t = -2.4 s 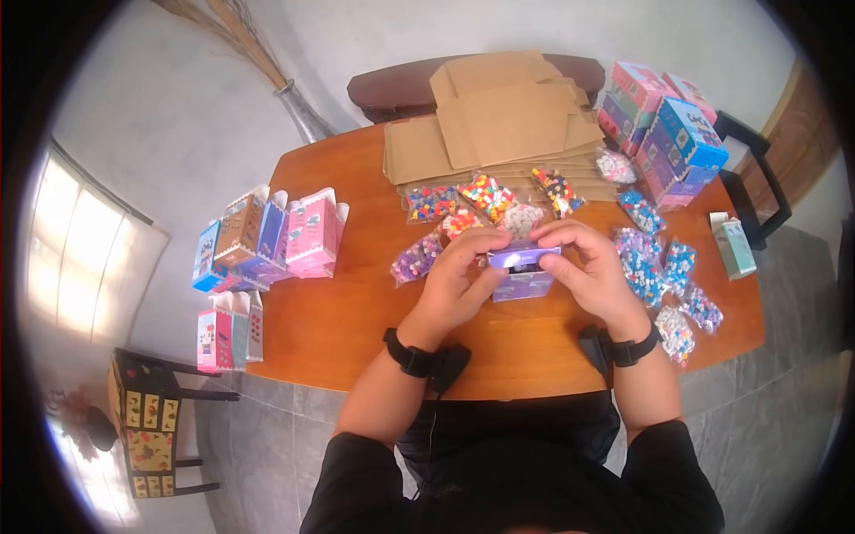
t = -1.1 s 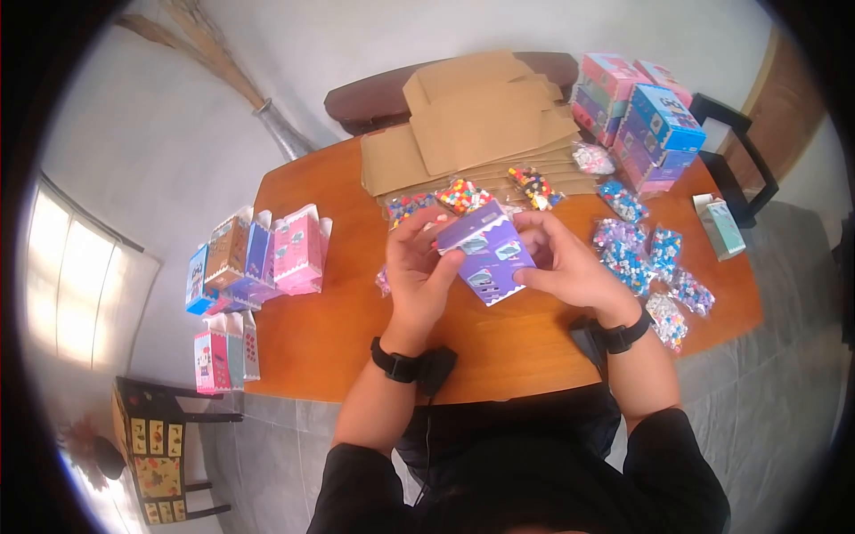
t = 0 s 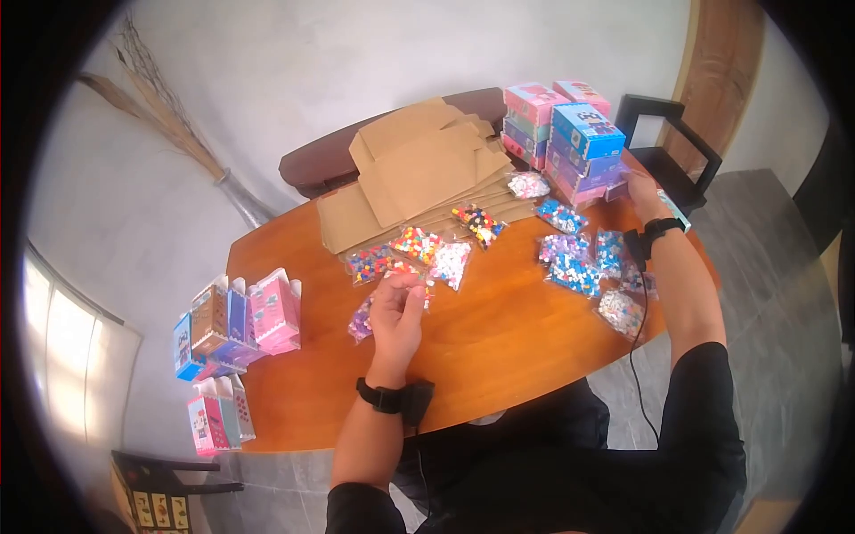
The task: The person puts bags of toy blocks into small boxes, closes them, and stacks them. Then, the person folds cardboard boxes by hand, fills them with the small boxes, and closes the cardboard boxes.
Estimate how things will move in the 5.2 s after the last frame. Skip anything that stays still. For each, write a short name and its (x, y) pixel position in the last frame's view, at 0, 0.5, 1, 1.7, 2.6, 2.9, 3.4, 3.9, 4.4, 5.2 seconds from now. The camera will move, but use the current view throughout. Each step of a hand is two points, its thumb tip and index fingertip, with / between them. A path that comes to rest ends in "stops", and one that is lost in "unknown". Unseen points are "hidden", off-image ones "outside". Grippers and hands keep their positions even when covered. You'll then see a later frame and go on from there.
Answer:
small hot-pink and light-blue toy box: (207, 425) (207, 425) (207, 425) (208, 427) (463, 289) (459, 297) (477, 300) (468, 293) (458, 316) (460, 301)
bag of purple, pink and blue blocks: (562, 248) (562, 248) (562, 248) (562, 248) (562, 248) (562, 248) (562, 248) (535, 256) (466, 299) (454, 295)
left hand: (419, 288)/(415, 279) (421, 285)/(416, 278) (345, 316)/(328, 307) (217, 442)/(195, 452) (456, 312)/(436, 284) (455, 322)/(449, 292) (463, 329)/(443, 299) (458, 321)/(438, 266) (461, 323)/(447, 272) (442, 308)/(425, 257)
right hand: (622, 168)/(619, 169) (644, 158)/(636, 156) (512, 224)/(498, 219) (490, 241)/(481, 239) (477, 302)/(451, 265) (463, 289)/(460, 265) (490, 290)/(468, 268) (539, 270)/(537, 242) (449, 323)/(473, 271) (484, 273)/(471, 266)

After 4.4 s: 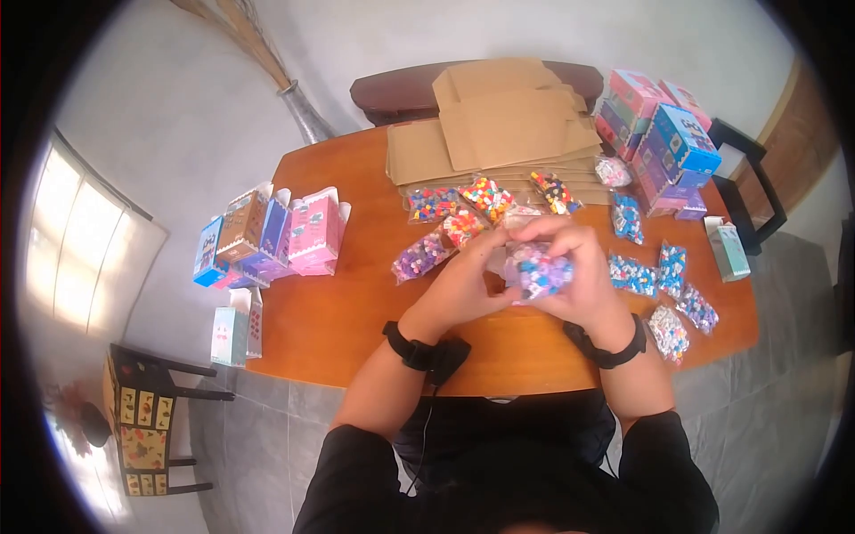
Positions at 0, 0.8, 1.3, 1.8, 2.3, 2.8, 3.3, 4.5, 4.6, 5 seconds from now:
small hot-pink and light-blue toy box: (518, 286) (525, 270) (524, 277) (521, 274) (523, 273) (526, 268) (636, 174) (698, 202) stops
bag of purple, pink and blue blocks: (541, 271) (521, 262) hidden hidden hidden hidden hidden hidden hidden hidden
bag of white and pink blocks: (522, 215) (522, 215) (522, 215) (522, 215) (522, 215) (522, 215) (522, 215) (522, 215) (522, 215) (522, 260)
left hand: (519, 294)/(520, 236) (508, 273)/(500, 214) (495, 264)/(512, 236) (503, 267)/(515, 248) (510, 272)/(523, 252) (510, 270)/(519, 243) (481, 247)/(473, 210) (492, 240)/(490, 236) (483, 235)/(482, 230) (413, 254)/(395, 243)
right hand: (518, 292)/(559, 244) (559, 249)/(546, 237) (547, 263)/(545, 239) (539, 270)/(541, 263) (543, 266)/(544, 262) (539, 290)/(539, 241) (657, 200)/(660, 170) (701, 178)/(699, 166) (585, 193)/(581, 178) (525, 280)/(523, 244)

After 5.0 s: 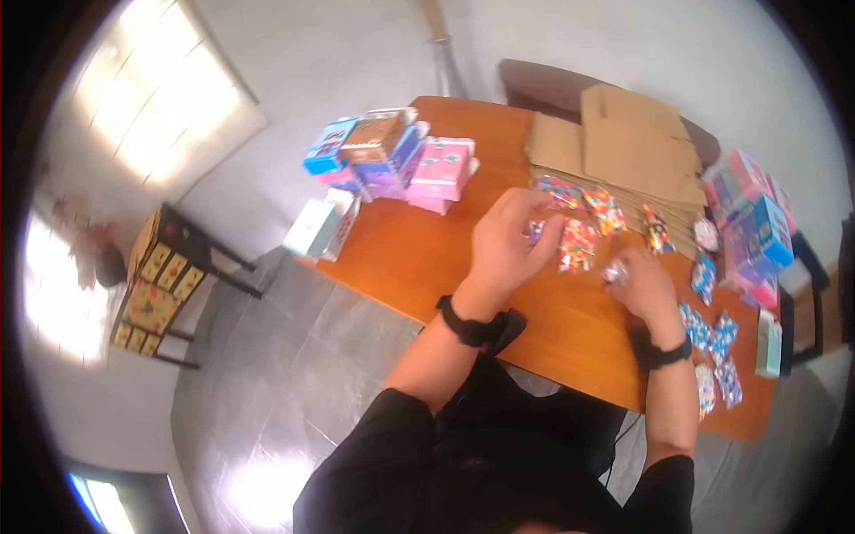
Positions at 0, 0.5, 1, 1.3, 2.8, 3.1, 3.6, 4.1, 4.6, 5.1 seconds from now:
small mint-green toy box: (314, 227) (320, 222) (510, 224) (638, 263) (616, 292) (615, 296) (614, 297) (621, 290) (624, 279) (622, 278)
bag of white and pink blocks: (616, 272) (628, 281) (675, 289) (675, 289) (662, 261) (652, 266) (641, 272) (658, 260) (636, 264) (641, 263)
left hand: (556, 220)/(546, 204) (324, 242)/(286, 222) (501, 273)/(476, 197) (630, 276)/(624, 223) (610, 296)/(614, 248) (609, 300)/(614, 252) (611, 296)/(616, 256) (609, 297)/(614, 251) (611, 291)/(628, 243) (613, 266)/(619, 205)
right hand: (612, 290)/(622, 259) (628, 299)/(631, 265) (622, 290)/(627, 244) (651, 265)/(662, 227) (643, 288)/(663, 251) (631, 288)/(656, 257) (612, 290)/(642, 261) (666, 279)/(666, 248) (645, 267)/(667, 224) (641, 271)/(647, 234)

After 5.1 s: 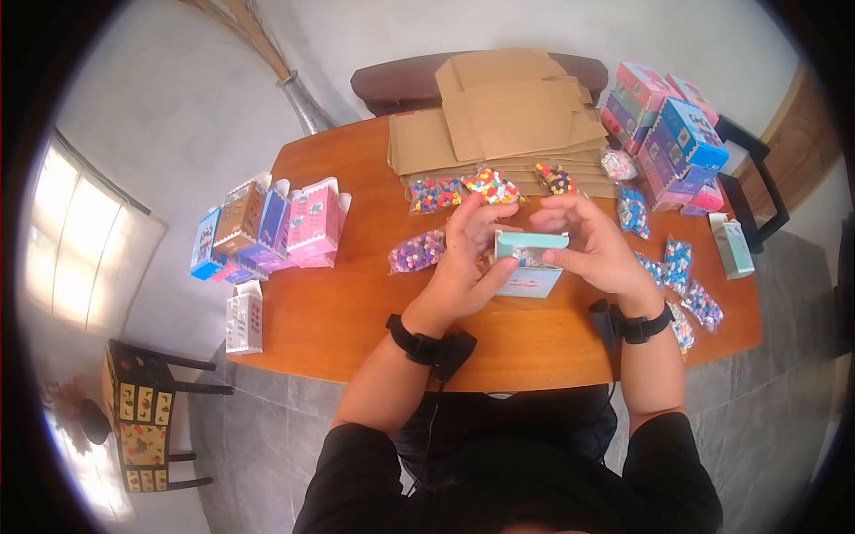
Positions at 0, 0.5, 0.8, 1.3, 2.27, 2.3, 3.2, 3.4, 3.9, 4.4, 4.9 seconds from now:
small mint-green toy box: (529, 266) (525, 268) (527, 264) (518, 236) (721, 183) stops
small grey-white toy box: (243, 320) (243, 320) (243, 320) (243, 320) (243, 320) (243, 320) (241, 313) (273, 320) (551, 242) (551, 258) (551, 269)
left hand: (509, 261)/(488, 192) (510, 275)/(532, 237) (514, 274)/(538, 252) (498, 235)/(469, 187) (508, 243)/(506, 227) (507, 243)/(506, 227) (248, 323)/(216, 325) (276, 341)/(241, 332) (538, 271)/(513, 228) (530, 282)/(543, 251) (533, 295)/(530, 271)
right hand: (547, 251)/(539, 206) (543, 263)/(546, 254) (546, 266)/(549, 259) (548, 261)/(540, 222) (734, 186)/(726, 189) (733, 184)/(725, 188) (571, 207)/(565, 213) (565, 214)/(557, 217) (558, 244)/(562, 196) (545, 257)/(541, 223) (559, 267)/(556, 245)

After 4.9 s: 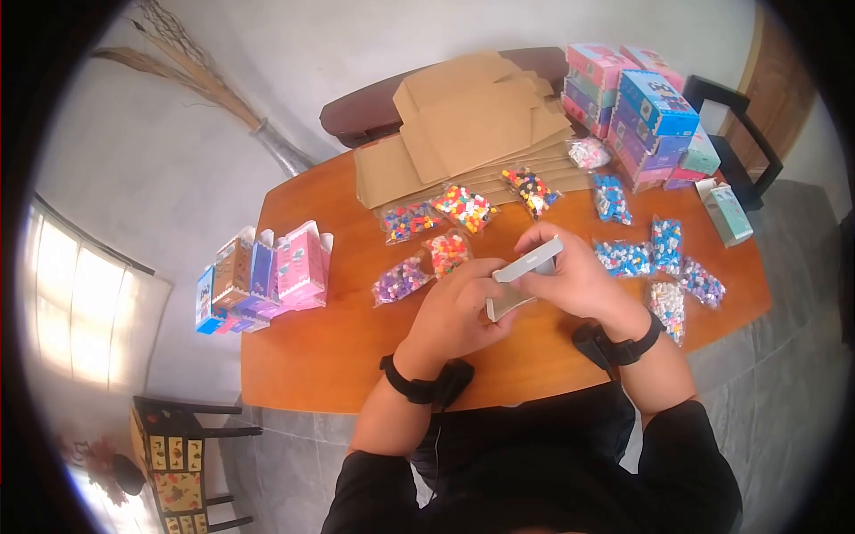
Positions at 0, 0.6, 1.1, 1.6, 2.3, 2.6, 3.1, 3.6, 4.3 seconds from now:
small grey-white toy box: (521, 280) (512, 272) (503, 263) (511, 280) (515, 279) (514, 282) (519, 289) (518, 290) (627, 210)
bag of blue and white blocks: (623, 259) (623, 259) (607, 256) (506, 253) (505, 278) (503, 282) hidden hidden hidden
left hand: (507, 309)/(494, 288) (501, 291)/(477, 261) (494, 284)/(479, 230) (500, 292)/(488, 238) (503, 295)/(480, 219) (481, 266)/(498, 225) (493, 274)/(503, 239) (502, 290)/(508, 260) (480, 271)/(459, 220)
right hand: (527, 278)/(521, 254) (545, 236)/(531, 219) (624, 270)/(612, 243) (526, 254)/(518, 215) (548, 244)/(539, 224) (541, 259)/(535, 229) (532, 272)/(523, 250) (532, 286)/(528, 265) (638, 240)/(649, 202)

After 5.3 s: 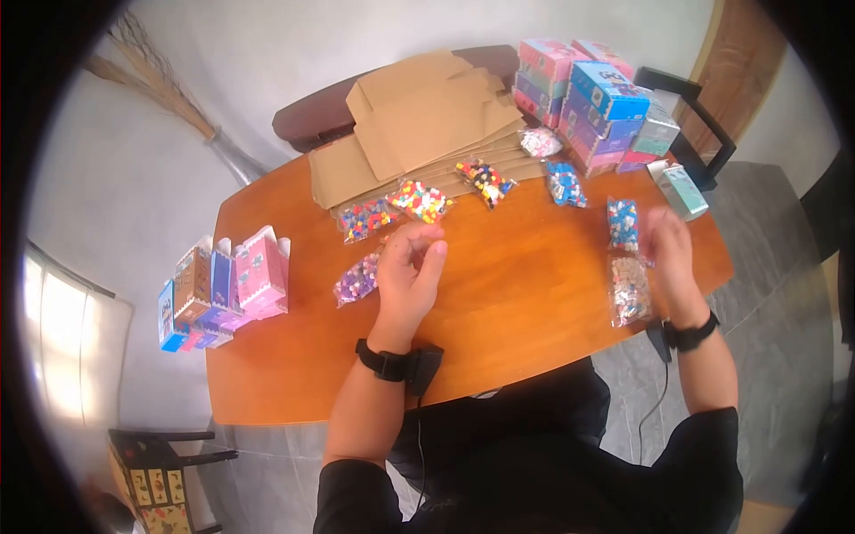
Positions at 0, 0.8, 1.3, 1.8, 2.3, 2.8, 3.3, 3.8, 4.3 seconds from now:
small light-pink toy box: (259, 270) (253, 269) (476, 220) (476, 258) (459, 256) (478, 256) (479, 270) stops
bag of mostly white mixed blocks: (629, 290) (470, 250) (501, 256) (501, 256) (501, 256) (547, 195) (477, 231) (482, 234) (474, 256)
left hand: (442, 245)/(436, 231) (282, 257)/(262, 251) (475, 276)/(455, 216) (463, 286)/(452, 254) (458, 285)/(433, 251) (474, 287)/(449, 249) (475, 293)/(446, 246) (467, 292)/(444, 238) (449, 264)/(425, 205)
right hand: (654, 216)/(648, 220) (486, 258)/(493, 228) (488, 239)/(476, 188) (481, 243)/(462, 218) (496, 235)/(484, 210) (523, 224)/(534, 173) (484, 251)/(499, 208) (489, 251)/(491, 209) (493, 245)/(477, 208)

